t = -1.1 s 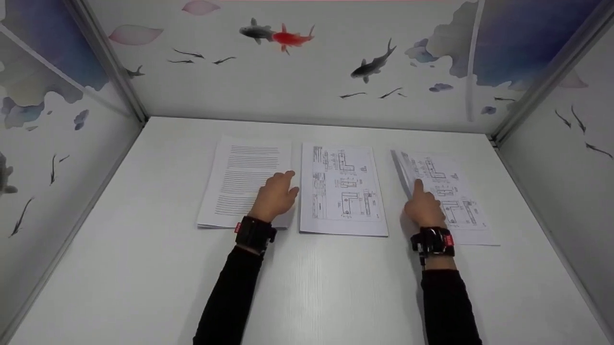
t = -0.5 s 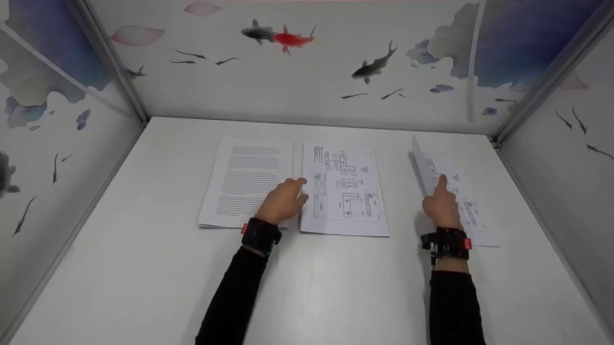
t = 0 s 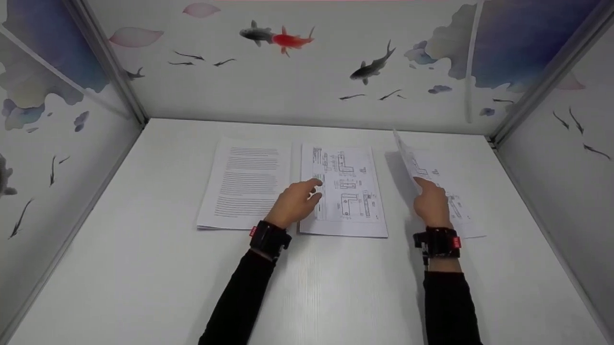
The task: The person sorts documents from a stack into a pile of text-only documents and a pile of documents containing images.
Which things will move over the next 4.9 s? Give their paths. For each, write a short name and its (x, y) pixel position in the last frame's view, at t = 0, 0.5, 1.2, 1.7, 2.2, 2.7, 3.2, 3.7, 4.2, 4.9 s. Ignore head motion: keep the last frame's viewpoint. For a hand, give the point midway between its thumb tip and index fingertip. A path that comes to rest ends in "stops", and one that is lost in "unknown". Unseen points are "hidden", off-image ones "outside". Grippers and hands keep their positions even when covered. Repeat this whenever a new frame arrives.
white sheet with technical drawing: (432, 182) (375, 166) (339, 172) (332, 170) (334, 172) (335, 170) (345, 166) (346, 183) (345, 187) (343, 188)
left hand: (327, 191) (344, 182) (321, 177) (310, 170) (308, 168) (311, 166) (314, 183) (317, 195) (310, 207) (310, 209)
right hand: (423, 187) (375, 180) (330, 197) (368, 184) (375, 182) (376, 181) (383, 181) (381, 192) (383, 202) (381, 202)

